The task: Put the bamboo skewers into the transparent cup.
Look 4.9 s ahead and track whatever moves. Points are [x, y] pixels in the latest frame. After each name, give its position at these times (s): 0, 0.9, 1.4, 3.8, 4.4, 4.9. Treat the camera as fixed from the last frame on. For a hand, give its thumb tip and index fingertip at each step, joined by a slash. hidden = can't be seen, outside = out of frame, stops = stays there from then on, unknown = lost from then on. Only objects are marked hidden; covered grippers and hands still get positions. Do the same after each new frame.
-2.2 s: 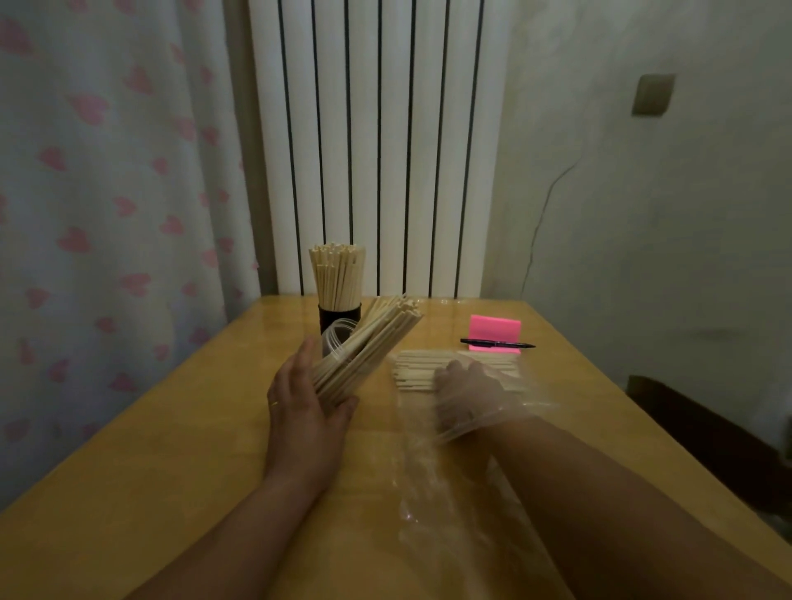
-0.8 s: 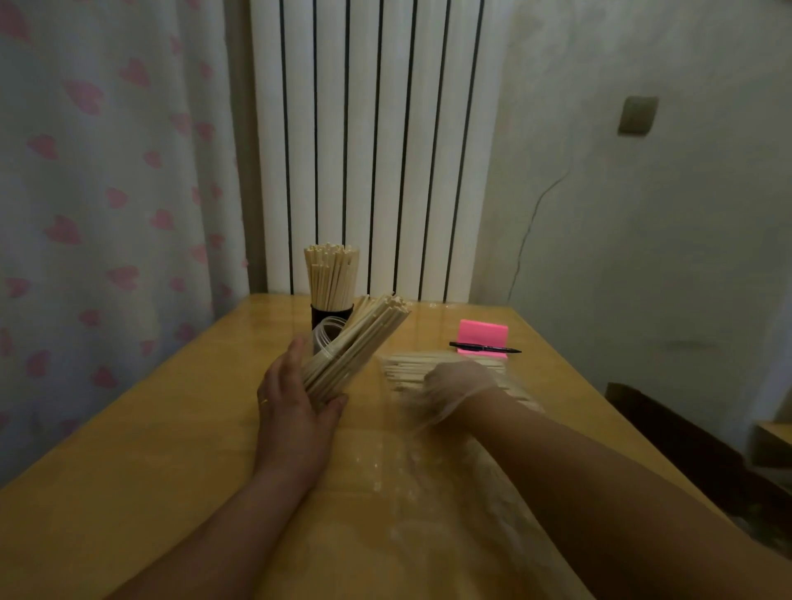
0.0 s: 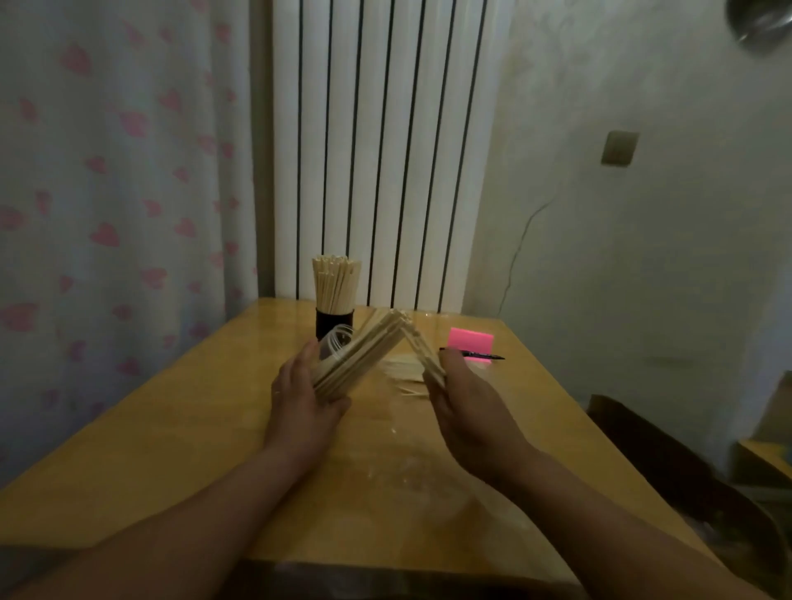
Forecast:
transparent cup with bamboo skewers: [332, 367] [336, 392] [335, 393] [328, 385] stops
small bunch of bamboo skewers: [433, 367] [438, 324] [389, 356] hidden hidden hidden
small bunch of bamboo skewers: hidden hidden hidden [433, 389] [463, 442] [478, 384]
left hand: [345, 399]/[311, 338] [350, 421]/[324, 353] [349, 421]/[322, 354] [346, 416]/[309, 353] stops
right hand: [424, 380]/[431, 385] [441, 303]/[416, 323] [453, 285]/[448, 295] [429, 413]/[425, 397] [452, 451]/[452, 437] [451, 361]/[453, 388]

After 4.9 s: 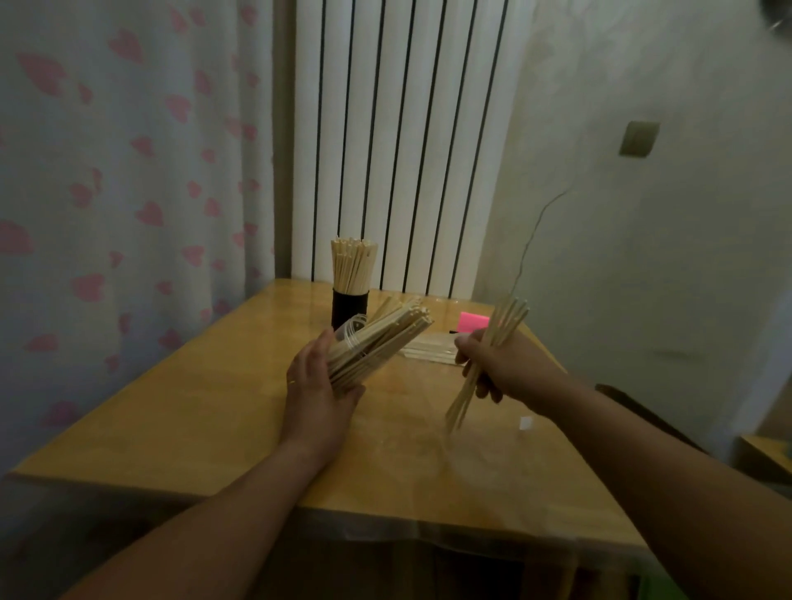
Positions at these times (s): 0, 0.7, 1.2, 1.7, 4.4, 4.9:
transparent cup with bamboo skewers: [343, 359] [347, 359] [350, 363] [348, 361] [347, 338] [347, 338]
small bunch of bamboo skewers: [486, 360] [499, 288] [437, 304] [393, 322] hidden hidden
left hand: [360, 390]/[327, 328] [362, 389]/[331, 326] [362, 392]/[337, 328] [362, 389]/[333, 326] [359, 362]/[331, 312] [359, 361]/[330, 312]
right hand: [462, 339]/[463, 364] [491, 269]/[488, 285] [422, 287]/[420, 303] [438, 253]/[430, 256] [433, 375]/[434, 368] [428, 367]/[429, 352]

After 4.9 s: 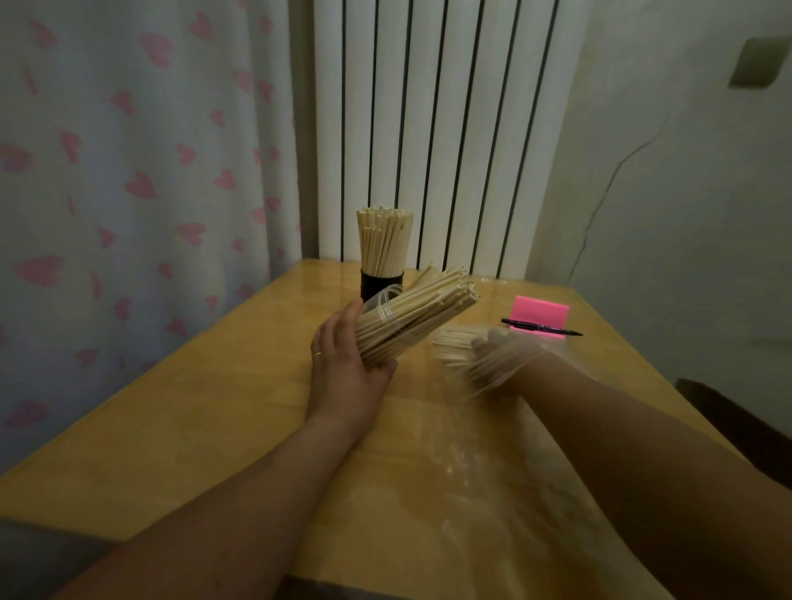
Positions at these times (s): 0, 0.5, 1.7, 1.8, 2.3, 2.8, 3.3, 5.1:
transparent cup with bamboo skewers: [376, 333] [375, 333] [363, 387] [365, 387] [363, 393] [354, 386] [337, 372] [378, 326]
small bunch of bamboo skewers: [493, 358] [509, 381] [634, 347] [627, 317] [479, 341] [409, 345] hidden hidden
left hand: [391, 361]/[355, 300] [392, 365]/[358, 301] [378, 424]/[348, 344] [380, 426]/[352, 346] [379, 430]/[356, 348] [375, 424]/[338, 344] [365, 409]/[309, 336] [397, 355]/[358, 297]
right hand: [477, 366]/[478, 347] [490, 383]/[487, 370] [638, 305]/[632, 333] [628, 283]/[614, 306] [454, 320]/[459, 313] [437, 291]/[427, 299] [505, 405]/[501, 449] [470, 353]/[471, 360]

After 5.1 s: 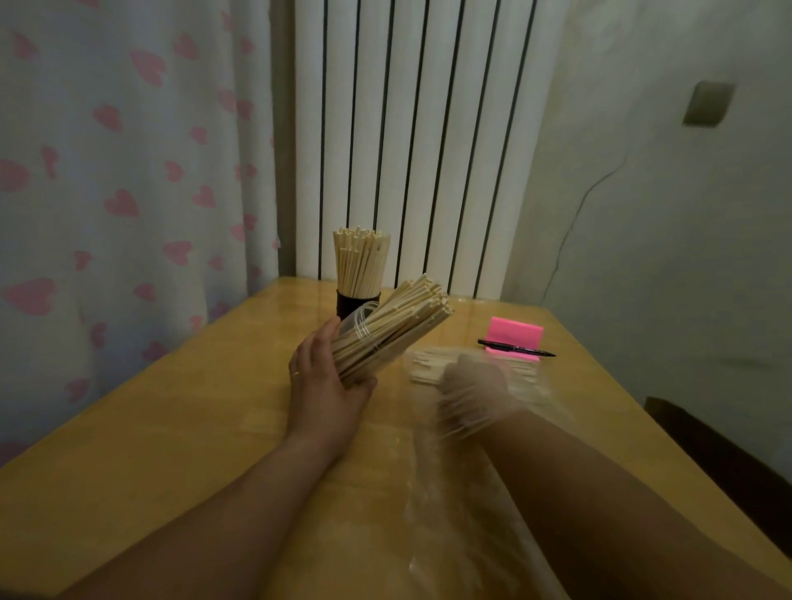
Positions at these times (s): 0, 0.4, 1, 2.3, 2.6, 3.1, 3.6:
transparent cup with bamboo skewers: [353, 349] [352, 350] [352, 349] [338, 406] stops
small bunch of bamboo skewers: [471, 376] [472, 377] [476, 394] [542, 286] [469, 341] [401, 350] hidden
left hand: [371, 378]/[332, 319] [372, 379]/[332, 318] [372, 381]/[335, 319] [351, 444]/[329, 363] stops
right hand: [447, 376]/[448, 383] [448, 372]/[454, 371] [456, 390]/[454, 382] [541, 245]/[517, 278] [466, 315]/[444, 329] [519, 277]/[504, 294] [401, 332]/[413, 327]

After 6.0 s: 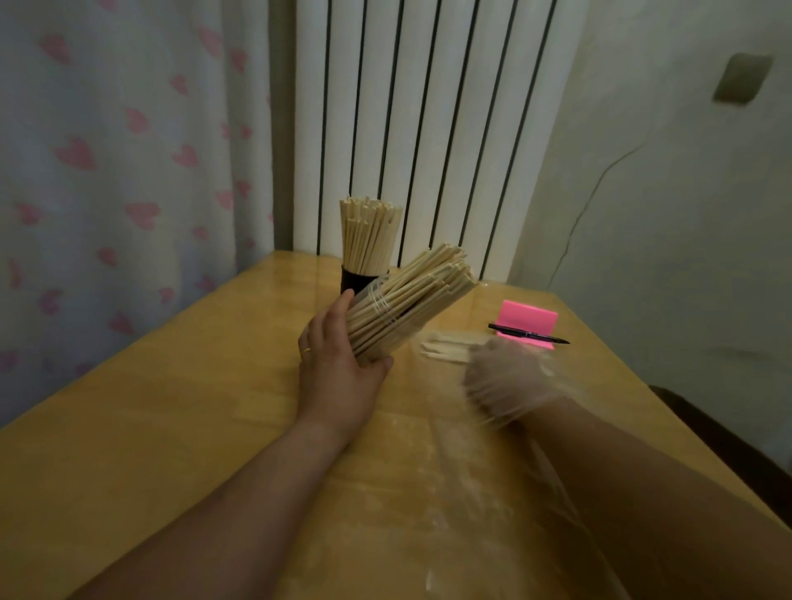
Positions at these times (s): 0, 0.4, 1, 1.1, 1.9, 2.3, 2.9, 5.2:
transparent cup with bamboo skewers: [366, 327] [365, 327] [368, 324] [367, 318] [348, 400] [354, 404] [338, 395] [348, 319]
small bunch of bamboo skewers: hidden hidden [493, 396] [501, 403] [623, 472] [661, 258] [470, 325] hidden
left hand: [389, 357]/[345, 289] [388, 357]/[344, 289] [391, 358]/[347, 286] [394, 356]/[349, 279] [369, 448]/[337, 350] [370, 445]/[344, 348] [361, 438]/[320, 342] [375, 352]/[327, 289]

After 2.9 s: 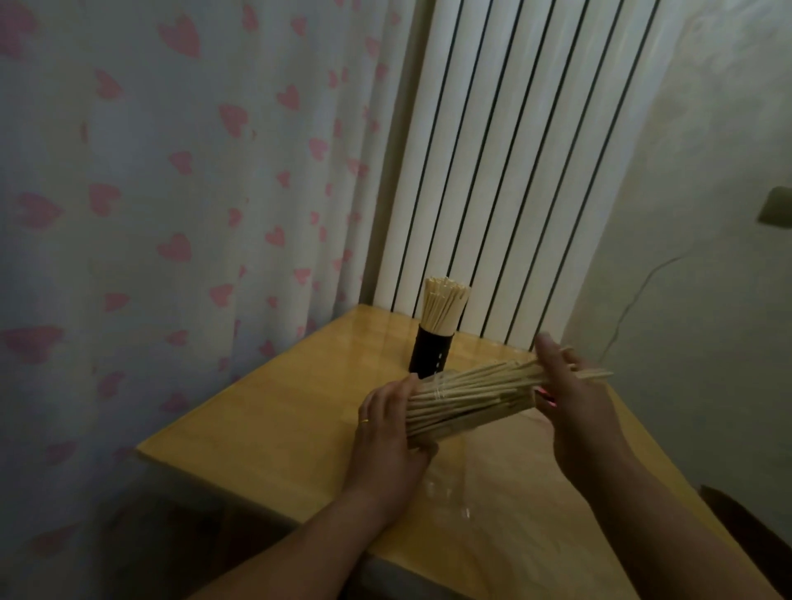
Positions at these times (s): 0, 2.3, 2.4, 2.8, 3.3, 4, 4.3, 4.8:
transparent cup with bamboo skewers: [421, 411] [424, 364] [425, 364] [423, 364] [421, 362] [419, 395] [430, 409] [428, 407]
small bunch of bamboo skewers: hidden hidden hidden hidden [540, 445] [639, 452] [611, 331] [547, 373]
left hand: [431, 444]/[415, 373] [441, 391]/[412, 340] [442, 391]/[413, 340] [440, 391]/[410, 340] [438, 391]/[405, 341] [430, 428]/[407, 364] [435, 439]/[427, 376] [434, 439]/[423, 373]

